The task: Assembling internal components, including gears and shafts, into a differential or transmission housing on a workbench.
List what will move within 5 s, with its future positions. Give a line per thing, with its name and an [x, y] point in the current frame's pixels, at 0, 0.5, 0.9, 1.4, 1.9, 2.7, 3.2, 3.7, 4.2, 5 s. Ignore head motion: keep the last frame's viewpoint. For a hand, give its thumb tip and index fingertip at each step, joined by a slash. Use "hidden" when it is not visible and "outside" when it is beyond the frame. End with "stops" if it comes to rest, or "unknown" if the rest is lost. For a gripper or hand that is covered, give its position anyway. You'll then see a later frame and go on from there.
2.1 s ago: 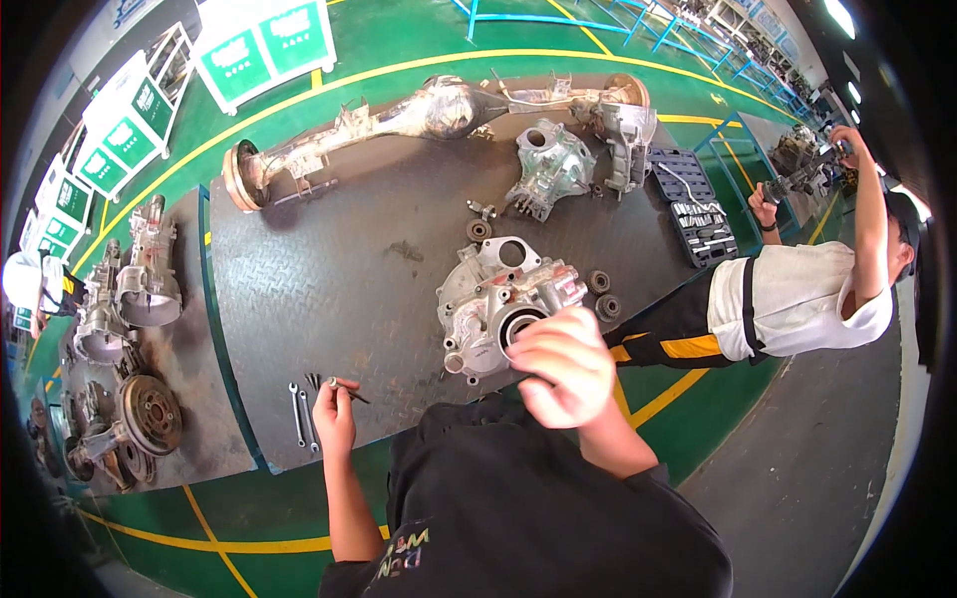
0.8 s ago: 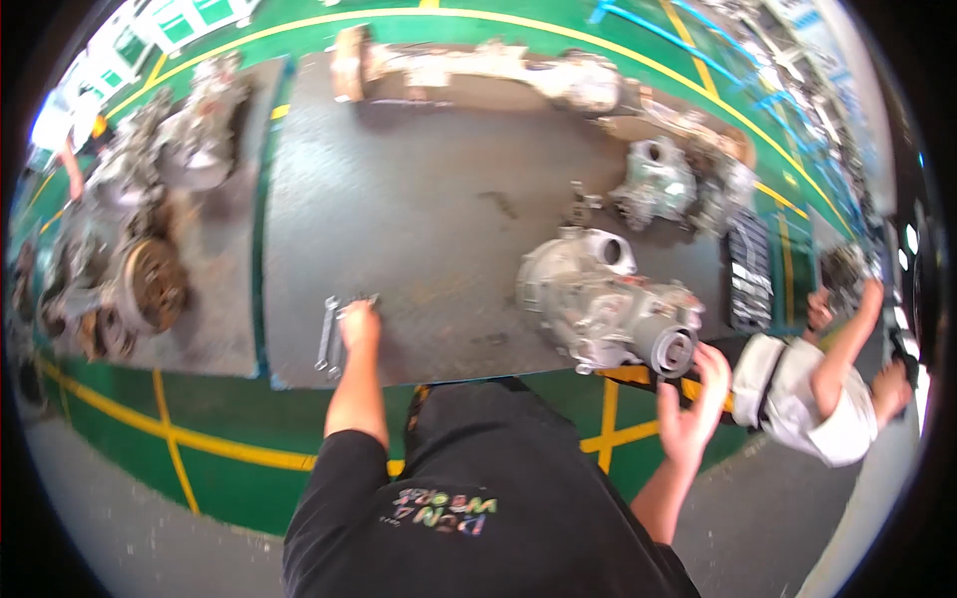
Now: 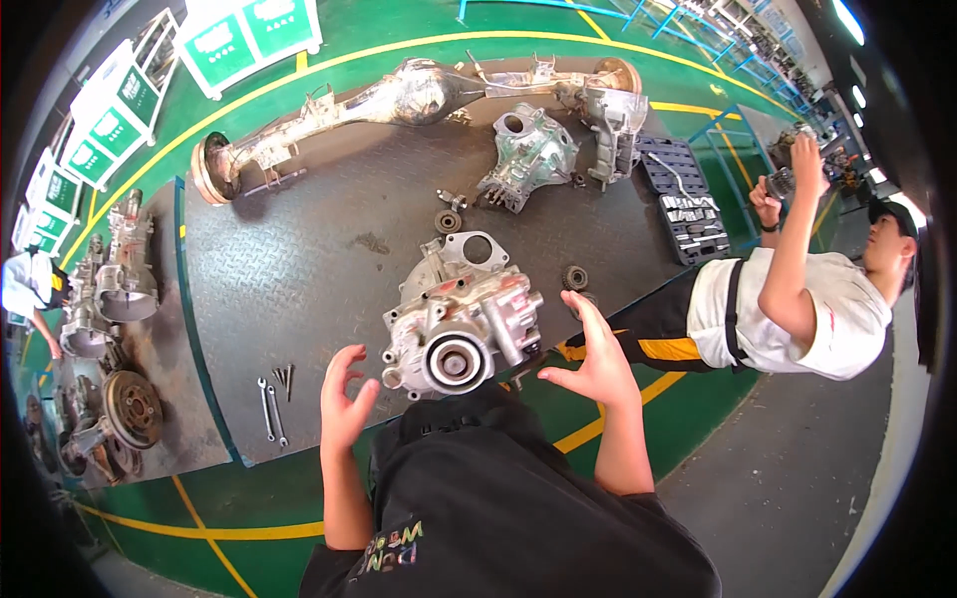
silver tail housing with round seal: [461, 341] [469, 333] [462, 341] [459, 341] [460, 342] [461, 335] [444, 349] [448, 350] [434, 352] [449, 347]
left hand: [379, 386]/[359, 350] [483, 385]/[390, 329] [479, 376]/[418, 339] [479, 381]/[432, 340] [478, 377]/[438, 333] [465, 406]/[415, 349] [423, 384]/[401, 337] [402, 385]/[403, 358] [372, 391]/[366, 349] [446, 407]/[396, 342]
right hand: [543, 371]/[574, 293] [534, 382]/[529, 360] [513, 361]/[530, 369] [515, 360]/[526, 369] [507, 367]/[504, 372] [543, 366]/[562, 298] [446, 379]/[447, 329] [448, 383]/[444, 330] [451, 383]/[449, 333] [462, 373]/[459, 318]

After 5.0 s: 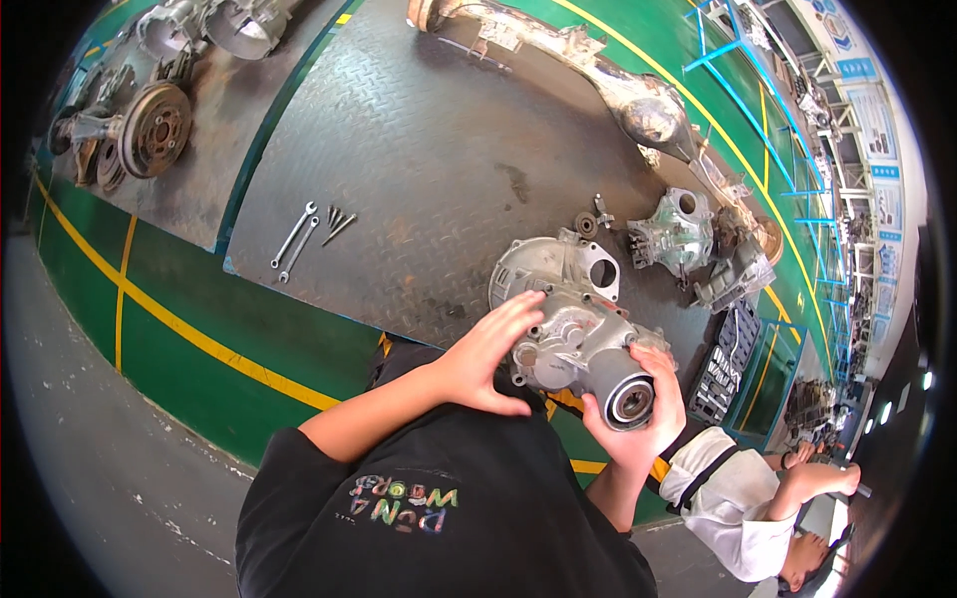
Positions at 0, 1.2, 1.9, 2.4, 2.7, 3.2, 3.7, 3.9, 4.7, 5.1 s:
silver tail housing with round seal: [586, 359] [626, 396] [662, 453] [640, 431] [648, 348] [361, 166] [342, 158] [332, 146] [345, 138] [345, 138]
left hand: [527, 397]/[538, 313] [563, 438]/[584, 376] [396, 280]/[397, 281] [300, 330]/[304, 332] [293, 406]/[296, 412] [271, 371]/[276, 373] [248, 384]/[254, 385] [250, 393]/[255, 395] [341, 245]/[340, 213] [337, 229]/[337, 212]
right hand: [590, 392]/[642, 358] [638, 455]/[709, 398] [701, 550]/[782, 493] [705, 541]/[804, 469] [773, 450]/[866, 371] [366, 150]/[415, 106] [339, 156]/[367, 131] [330, 145]/[355, 118] [404, 408]/[412, 408] [391, 440]/[387, 441]

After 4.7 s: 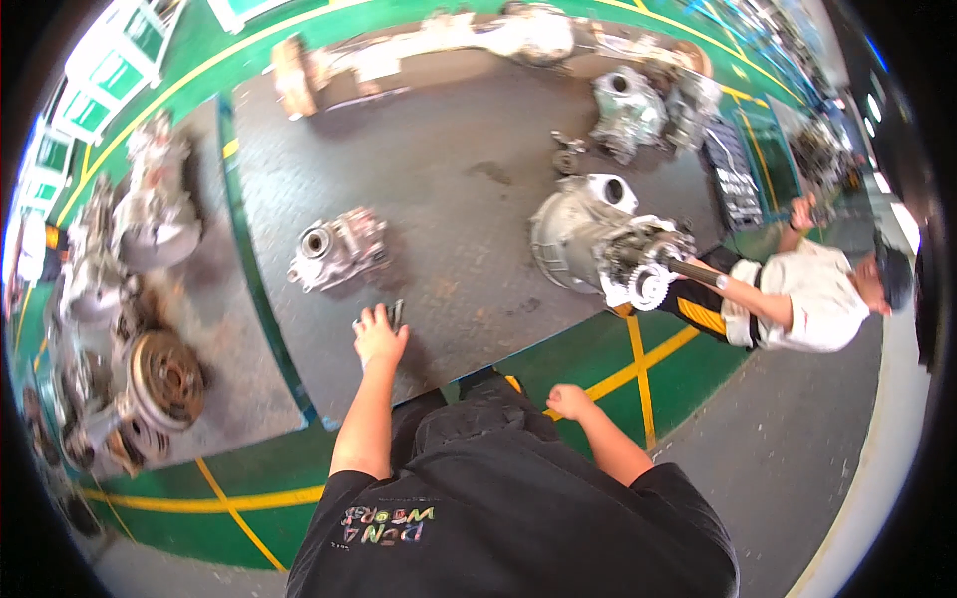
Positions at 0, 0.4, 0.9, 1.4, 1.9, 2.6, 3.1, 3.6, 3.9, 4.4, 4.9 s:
transmission case with gears and shaft: [606, 242] [606, 242] [606, 242] [606, 242] [606, 242] [606, 242] [606, 242] [606, 242] [617, 233] [630, 241] [621, 242]
bunch of dark bolts: [396, 312] [391, 307] [376, 295] [340, 297] [343, 294] [355, 293] stops
left hand: [404, 330]/[381, 307] [387, 320]/[375, 308] [374, 308]/[365, 298] [342, 299]/[332, 299] [331, 305]/[321, 302] [397, 460]/[401, 457] [433, 382]/[431, 382] [630, 316]/[625, 283] [694, 268]/[688, 278] [705, 276]/[678, 300] [693, 285]/[670, 310]
right hand: [547, 402]/[551, 398] [554, 433]/[551, 436] [561, 414]/[556, 415] [557, 417]/[552, 418] [550, 405]/[545, 405] [547, 358]/[543, 360] [613, 372]/[609, 371] [661, 277]/[659, 272] [662, 261]/[659, 259] [637, 274]/[633, 271] [628, 261]/[627, 254]

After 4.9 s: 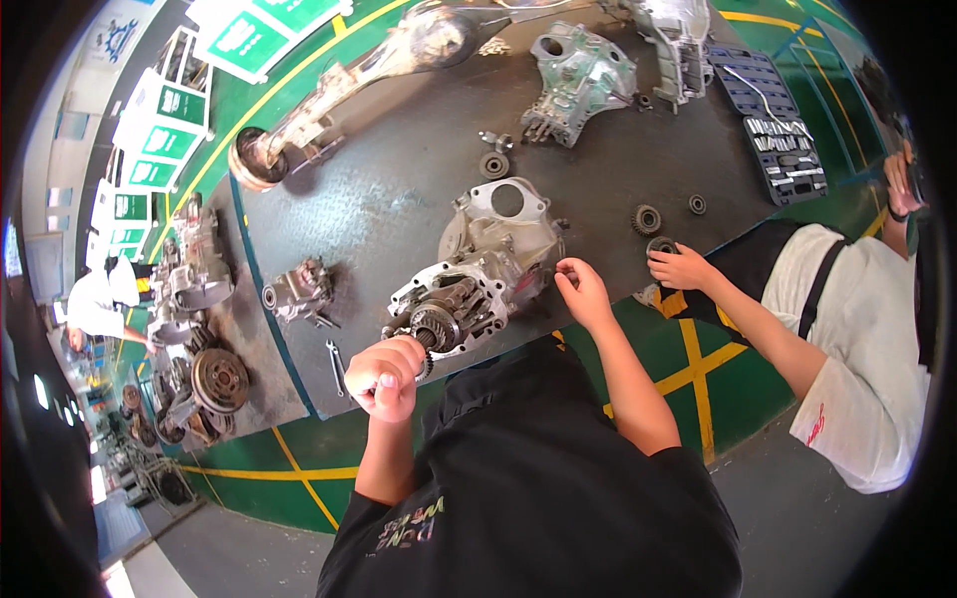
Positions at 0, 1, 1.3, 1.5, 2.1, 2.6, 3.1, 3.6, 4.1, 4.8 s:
transmission case with gears and shaft: [476, 275] [459, 284] [452, 285] [446, 285] [443, 293] [443, 295] [452, 298] [453, 293] [463, 287] [463, 285]
left hand: [392, 371]/[394, 388] [297, 386]/[323, 402] [288, 385]/[315, 402] [284, 387]/[311, 402] [289, 397]/[311, 409] [311, 405]/[329, 415] [338, 401]/[352, 408] [338, 382]/[350, 390] [349, 367]/[360, 376] [350, 363]/[357, 369]
right hand: [557, 277]/[559, 266] [510, 220]/[530, 188] [496, 223]/[513, 192] [485, 224]/[502, 193] [481, 222]/[489, 202] [447, 242]/[453, 216] [437, 262]/[438, 233] [436, 266]/[438, 236] [444, 261]/[448, 230] [432, 260]/[436, 228]

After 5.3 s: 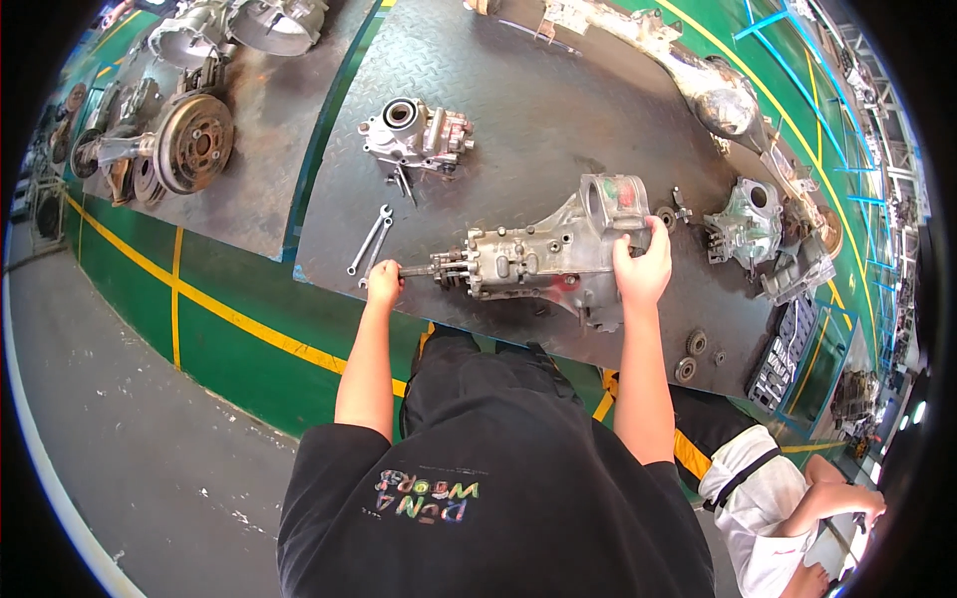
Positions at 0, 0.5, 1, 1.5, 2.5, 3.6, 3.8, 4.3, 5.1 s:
transmission case with gears and shaft: [550, 254] [554, 229] [557, 228] [574, 225] [578, 228] [585, 247] [606, 258] [599, 257] [517, 261]
left hand: [392, 260]/[401, 268] [406, 292]/[413, 311] [460, 298]/[444, 271] [464, 307]/[451, 263] [463, 343]/[456, 334] [536, 257]/[533, 244] [622, 181]/[615, 159] [612, 195]/[573, 202] [423, 273]/[430, 299]
right hand: [629, 238]/[652, 219] [619, 192]/[633, 167] [619, 201]/[638, 176] [531, 354]/[531, 347] [463, 309]/[455, 316] [537, 364]/[535, 379] [544, 365]/[545, 377] [558, 370]/[560, 381] [608, 340]/[611, 335]

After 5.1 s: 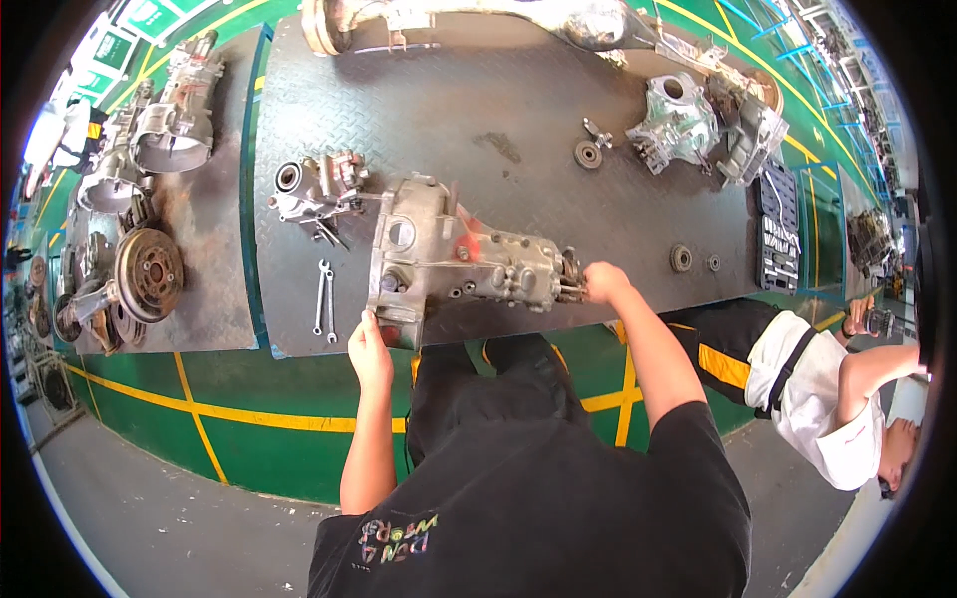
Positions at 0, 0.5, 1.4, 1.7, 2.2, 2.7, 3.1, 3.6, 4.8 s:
transmission case with gears and shaft: [456, 260] [448, 250] stops
left hand: [367, 309]/[386, 329] [357, 298]/[376, 308] [334, 255]/[329, 263] [320, 262]/[328, 268] [333, 259]/[340, 265] [344, 257]/[359, 268] [346, 257]/[362, 271] [342, 261]/[358, 278] [346, 261]/[363, 280]
right hand: [586, 295]/[588, 288] [568, 276]/[571, 273] [557, 273]/[556, 267] [557, 271]/[554, 263] [561, 270]/[555, 246] [561, 267]/[551, 233] [557, 271]/[552, 234] [568, 275]/[567, 263] [568, 278]/[565, 276]

